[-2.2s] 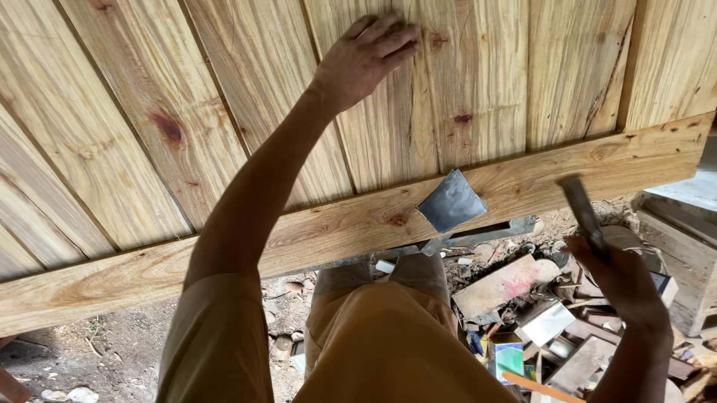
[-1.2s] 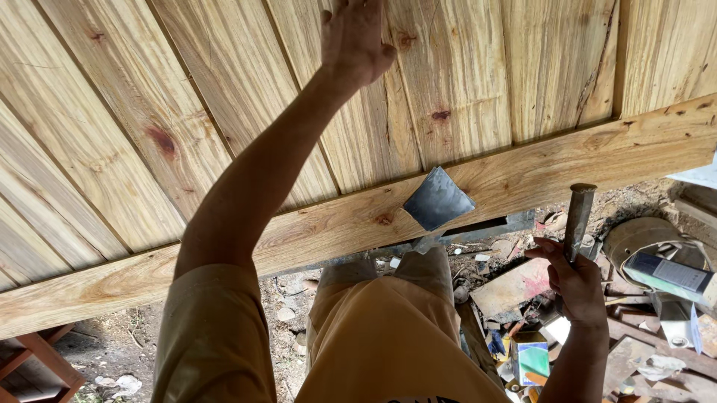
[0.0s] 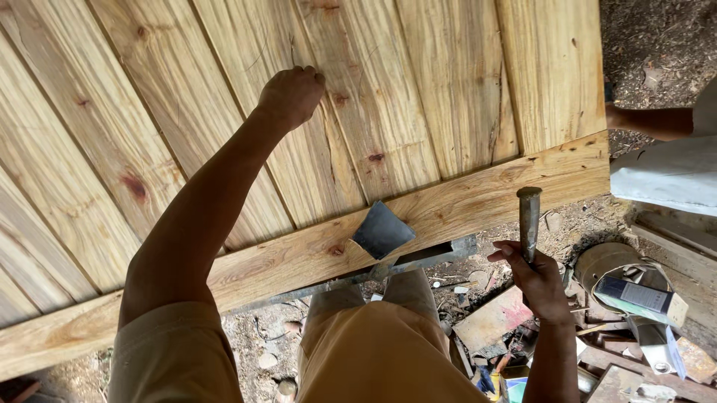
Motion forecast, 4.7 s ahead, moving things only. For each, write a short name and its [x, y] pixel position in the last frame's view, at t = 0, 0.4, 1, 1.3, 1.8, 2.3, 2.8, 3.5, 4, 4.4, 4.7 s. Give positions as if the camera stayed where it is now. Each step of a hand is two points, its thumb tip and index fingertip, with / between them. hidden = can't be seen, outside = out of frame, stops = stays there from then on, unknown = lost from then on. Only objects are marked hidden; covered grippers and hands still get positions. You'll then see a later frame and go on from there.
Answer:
long-handled wood chisel: [528, 235] [581, 219] [634, 211] [664, 233] [598, 199] [515, 165] [455, 172] [413, 181] [179, 231] [21, 166] [2, 75]
left hand: [305, 98]/[307, 86] [404, 192]/[399, 191] [575, 151]/[565, 112] [605, 201]/[623, 169] [519, 162]/[519, 128] [313, 197]/[271, 199] [241, 235]/[206, 241] [263, 247]/[231, 239] [212, 252]/[211, 241] [5, 184]/[56, 176] outside/[18, 90]
right hand: [507, 249]/[496, 244] [559, 236]/[546, 232] [612, 223]/[601, 233] [634, 230]/[626, 236] [582, 210]/[585, 221] [508, 185]/[512, 192] [450, 190]/[458, 194] [412, 196]/[421, 197] [262, 241]/[255, 212] [239, 127]/[241, 94] [218, 126]/[221, 96]

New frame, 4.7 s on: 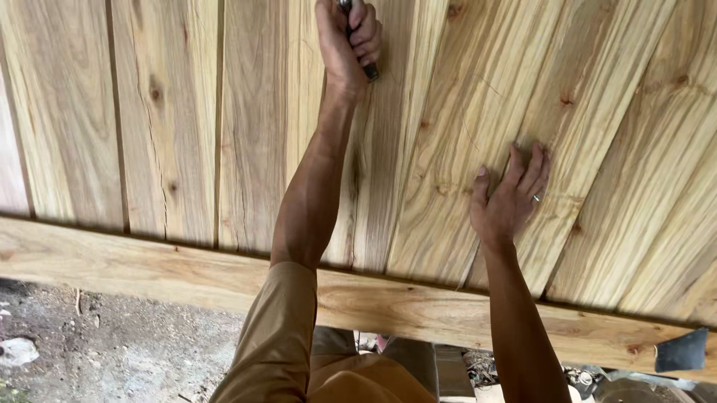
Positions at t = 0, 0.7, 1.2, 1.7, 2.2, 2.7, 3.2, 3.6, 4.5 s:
long-handled wood chisel: [346, 9] [334, 3] outside [296, 26] [311, 47] [319, 78] [296, 104] [281, 138] [164, 260]
left hand: outside/[341, 30] outside/[335, 21] outside/[324, 22] [280, 34]/[319, 55] [284, 51]/[321, 73] [290, 81]/[328, 99] [276, 118]/[315, 121] [287, 161]/[322, 154] [162, 271]/[203, 274]
right hand: [482, 169]/[512, 146] [477, 168]/[506, 144] [471, 163]/[501, 141] [474, 162]/[502, 139] [475, 159]/[505, 138] [479, 156]/[509, 135] [478, 154]/[509, 130] [487, 154]/[522, 131] [381, 145]/[377, 142]

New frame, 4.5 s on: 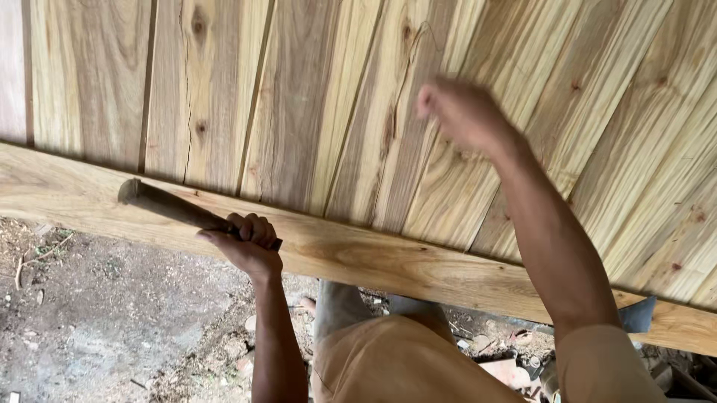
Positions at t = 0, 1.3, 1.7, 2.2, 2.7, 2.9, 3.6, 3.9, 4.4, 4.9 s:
long-handled wood chisel: [199, 217] [214, 196] [216, 187] [269, 107] [370, 22] [369, 27] [356, 10] [337, 15] [262, 67] [295, 90]
left hand: [197, 229]/[239, 233] [206, 215]/[236, 229] [210, 213]/[243, 229] [262, 126]/[293, 153] outside outside outside [319, 18]/outside [255, 78]/[294, 95] [277, 95]/[308, 115]
right hand: [429, 102]/[425, 99] [445, 167]/[439, 163] [423, 38]/[417, 32] [419, 58]/[420, 58] [460, 248]/[462, 229] [433, 161]/[444, 140] [420, 133]/[434, 109] [416, 123]/[432, 99] [403, 98]/[398, 87] [403, 150]/[406, 147]

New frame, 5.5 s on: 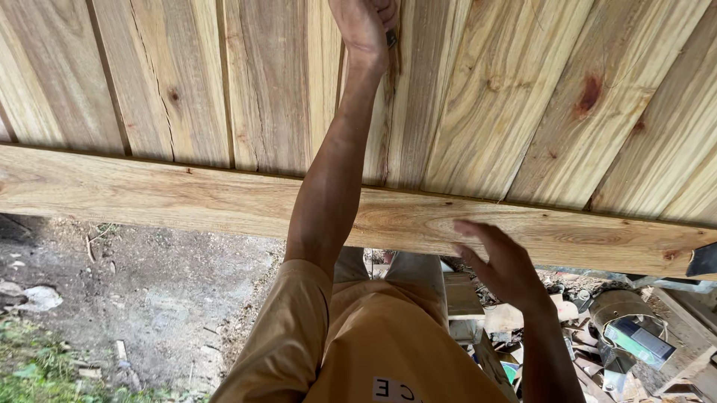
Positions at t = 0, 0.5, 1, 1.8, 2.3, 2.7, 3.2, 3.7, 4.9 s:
long-handled wood chisel: [389, 34] [375, 25] [340, 48] [332, 88] [356, 92] [352, 95] [247, 125] [271, 124] [226, 135]
left hand: outside/[365, 8] [334, 1]/[353, 31] [318, 47]/[353, 69] [324, 103]/[357, 102] [353, 111]/[371, 130] [334, 107]/[352, 132] [238, 144]/[267, 161] [259, 145]/[283, 168] [220, 165]/[245, 186]
right hand: [464, 247]/[463, 220] [462, 172]/[475, 154] [460, 164]/[473, 147] [462, 161]/[476, 143] [465, 149]/[478, 132] [409, 79]/[413, 80] [406, 159]/[391, 156] [419, 99]/[418, 101] [450, 132]/[454, 125]

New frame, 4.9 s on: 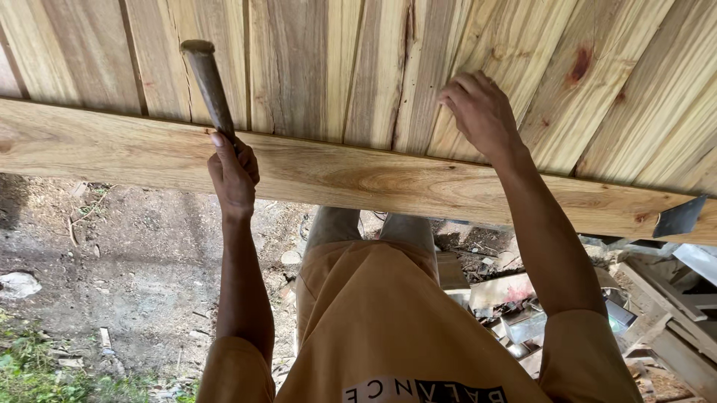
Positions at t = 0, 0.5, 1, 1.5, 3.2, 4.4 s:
long-handled wood chisel: [218, 110] [225, 121] [225, 147] outside hidden [201, 19]
left hand: [214, 142]/[240, 165] [224, 152]/[250, 177] [213, 164]/[247, 187] outside unknown
right hand: [445, 106]/[449, 100] [463, 172]/[459, 153] outside [427, 255]/[423, 237] [371, 12]/outside [286, 32]/[279, 2]

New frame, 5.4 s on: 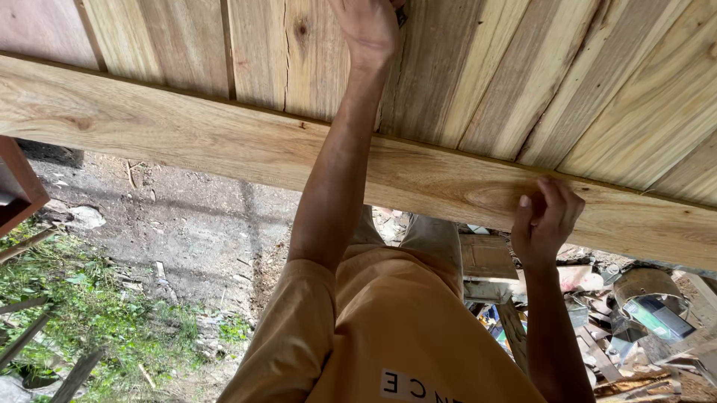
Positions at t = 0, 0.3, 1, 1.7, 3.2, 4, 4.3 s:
long-handled wood chisel: [400, 15] [382, 23] [362, 39] [344, 51] [380, 86] [349, 95] [335, 98]
left hand: outside/[379, 9] outside/[366, 19] [315, 67]/[359, 63] [313, 56]/[354, 70] [333, 41]/[365, 68] [361, 60]/[373, 84] [288, 68]/[322, 95]
right hand: [522, 198]/[533, 180] [518, 180]/[534, 164] [524, 179]/[541, 162] [468, 142]/[484, 116] [457, 189]/[464, 169] [455, 178]/[461, 163] [401, 135]/[396, 111]

